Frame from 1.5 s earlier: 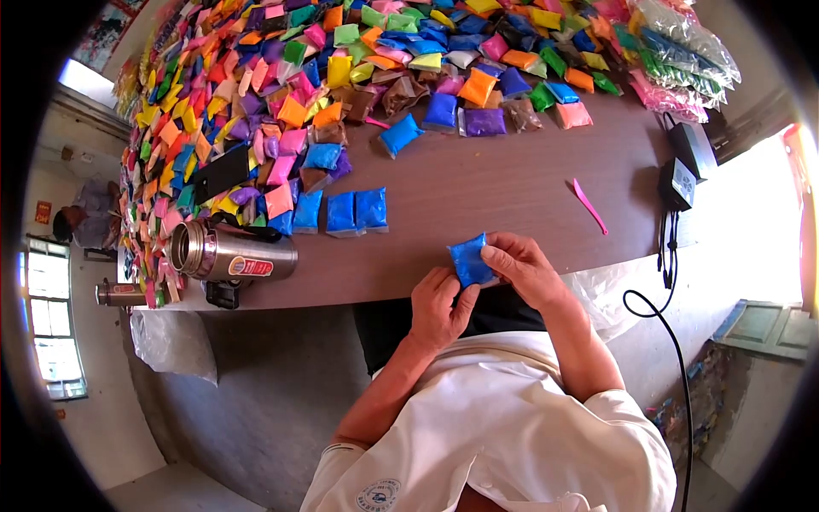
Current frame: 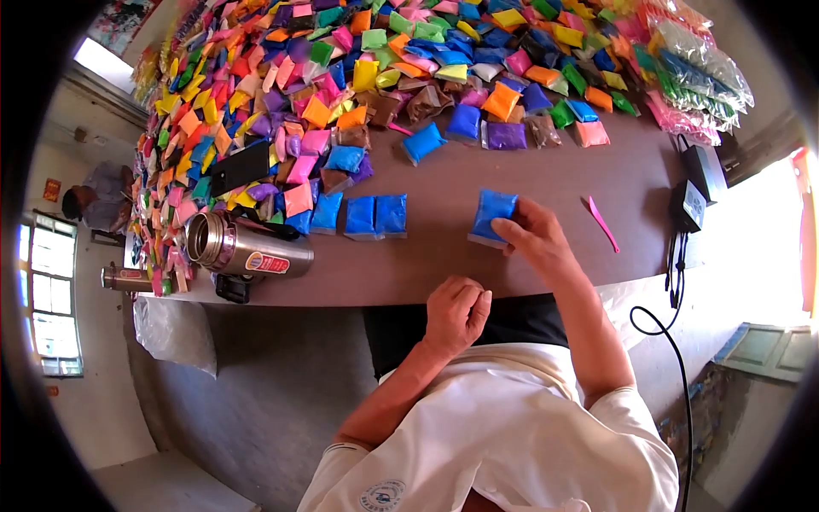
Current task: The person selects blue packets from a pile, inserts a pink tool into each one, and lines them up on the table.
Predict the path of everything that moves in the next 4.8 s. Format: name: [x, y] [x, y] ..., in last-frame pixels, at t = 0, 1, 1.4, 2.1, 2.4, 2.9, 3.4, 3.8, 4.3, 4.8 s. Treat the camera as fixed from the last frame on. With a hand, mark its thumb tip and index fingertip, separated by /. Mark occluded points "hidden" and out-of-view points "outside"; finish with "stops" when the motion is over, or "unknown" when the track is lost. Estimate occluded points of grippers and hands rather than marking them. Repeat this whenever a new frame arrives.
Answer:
blue clay packet: [493, 216] [425, 209] stops
right hand: [493, 222]/[492, 217] [431, 210]/[438, 181] [433, 215]/[438, 194] [426, 225]/[428, 212] [426, 225]/[429, 211] [507, 167]/[511, 156] [517, 133]/[519, 125] [505, 105]/[512, 95] [506, 67]/[505, 63] [494, 57]/[491, 44]

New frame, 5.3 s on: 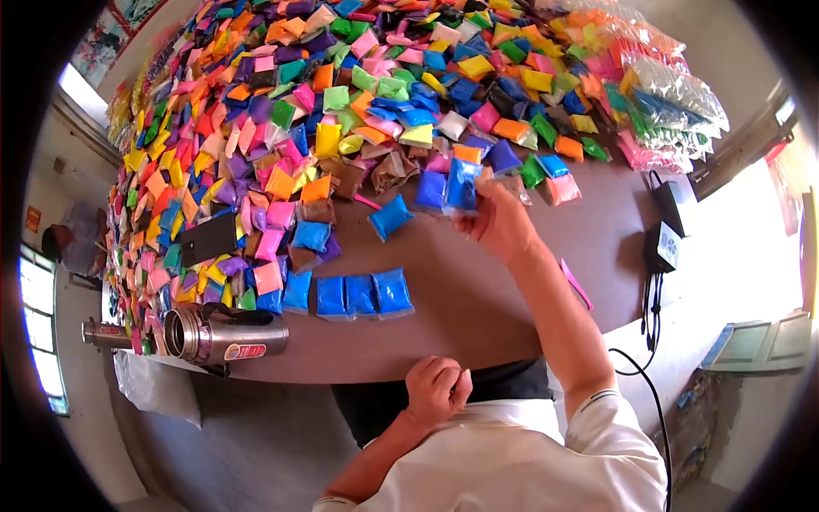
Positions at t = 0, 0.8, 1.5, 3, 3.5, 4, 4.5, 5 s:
blue clay packet: [463, 186] [469, 354] stops
right hand: [477, 180]/[462, 181] [475, 358]/[471, 345] [472, 355]/[463, 345] [462, 355]/[459, 350] [464, 348]/[460, 345] [467, 347]/[462, 345] [477, 344]/[465, 342] [476, 341]/[488, 322]

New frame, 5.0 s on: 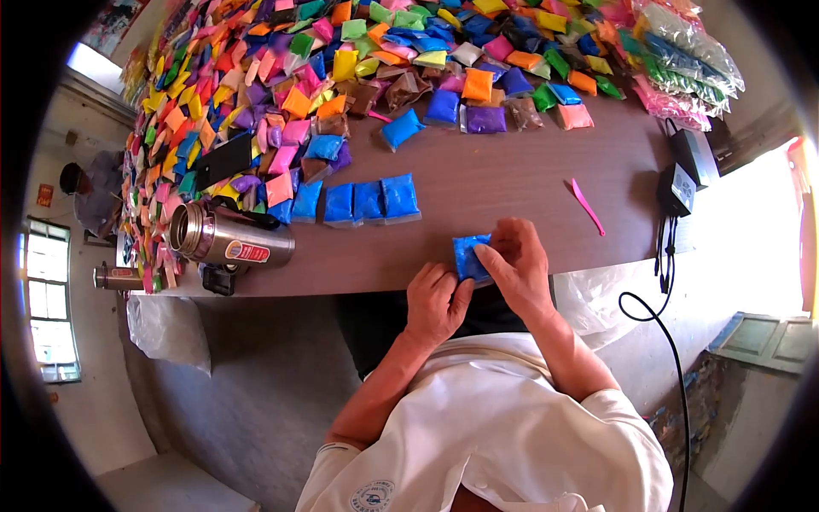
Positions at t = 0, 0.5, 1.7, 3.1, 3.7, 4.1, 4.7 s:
blue clay packet: [472, 259] [470, 247] [480, 264] [435, 192] stops
right hand: [481, 244]/[495, 229] [467, 258]/[480, 243] [477, 272]/[472, 269] [437, 193]/[449, 165] [436, 194]/[442, 187] [441, 189]/[446, 186] [464, 123]/[465, 123]

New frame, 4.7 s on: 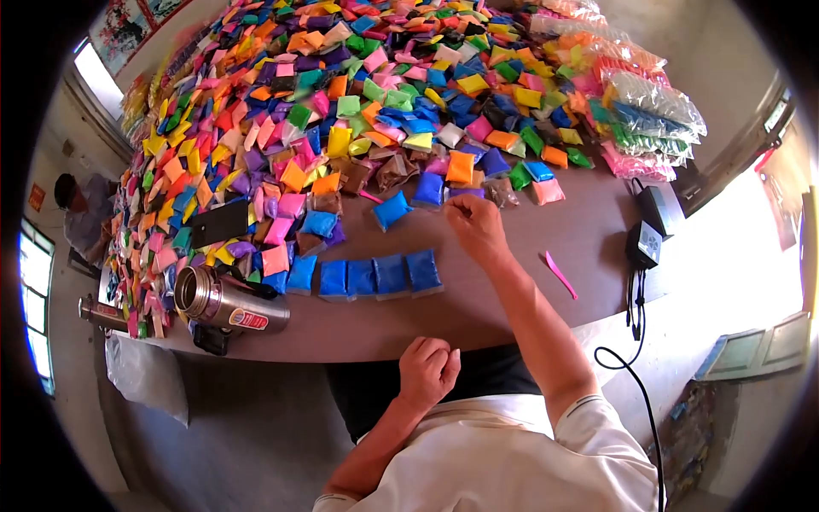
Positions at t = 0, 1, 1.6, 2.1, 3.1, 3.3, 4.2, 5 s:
blue clay packet: [397, 115] [397, 115] [397, 115] [395, 114] [520, 261] [513, 279] [511, 292] [512, 289]
left hand: [456, 351]/[448, 360] [516, 314]/[502, 328] [507, 318]/[491, 325] [507, 314]/[492, 324] [500, 287]/[502, 308] [501, 286]/[504, 307] [506, 312]/[501, 313] [505, 304]/[502, 314]
right hand: [449, 208]/[450, 207] [457, 202]/[454, 213] [406, 132]/[411, 119] [400, 123]/[397, 108] [523, 269]/[524, 260] [519, 289]/[521, 284] [506, 278]/[505, 286] [512, 289]/[506, 289]

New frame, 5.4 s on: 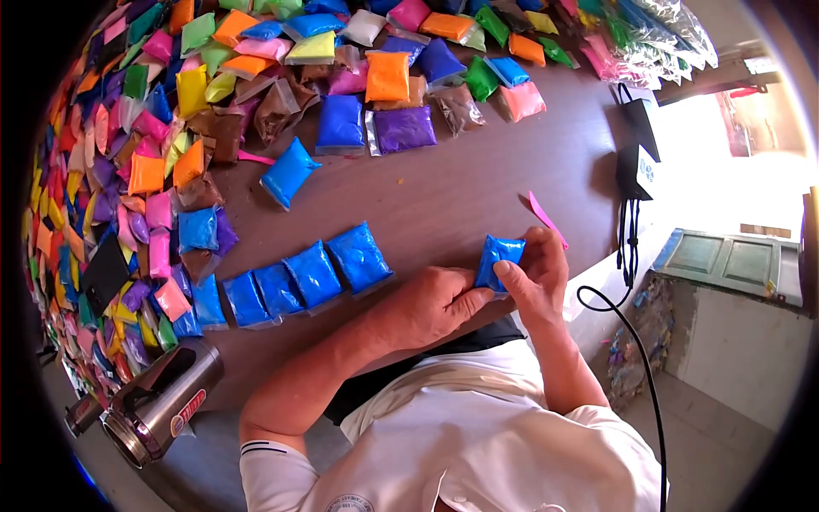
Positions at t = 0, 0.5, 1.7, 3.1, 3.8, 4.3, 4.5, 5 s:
blue clay packet: [499, 264] [486, 260] [498, 268] [396, 232] stops
left hand: [490, 295]/[481, 298] [495, 305]/[481, 305] [495, 301]/[485, 299] [489, 306]/[478, 307] [491, 305]/[489, 293] [491, 307]/[479, 311] [493, 298]/[480, 305] [485, 304]/[466, 307]
right hand: [500, 258]/[519, 247] [487, 270]/[499, 262] [509, 262]/[490, 267] [399, 234]/[396, 198] [398, 246]/[396, 217] [400, 227]/[401, 214] [393, 195]/[394, 184] [312, 33]/[314, 19]

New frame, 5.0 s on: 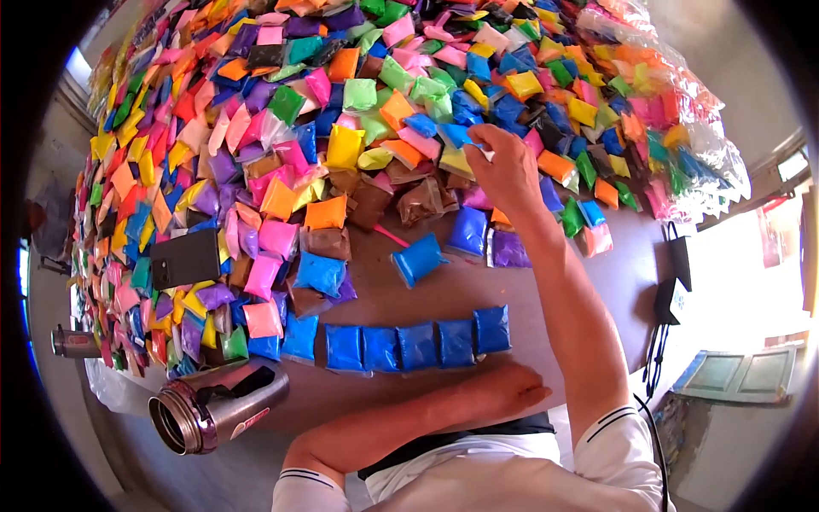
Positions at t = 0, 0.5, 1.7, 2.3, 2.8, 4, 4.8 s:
blue clay packet: [459, 134] [436, 106] [566, 364] [558, 364] [554, 358] [536, 358] [541, 366]
right hand: [470, 151]/[471, 138] [440, 100]/[443, 101] [580, 353]/[570, 347] [560, 367]/[553, 368] [566, 373]/[548, 379] [569, 375]/[550, 376] [563, 381]/[549, 374]

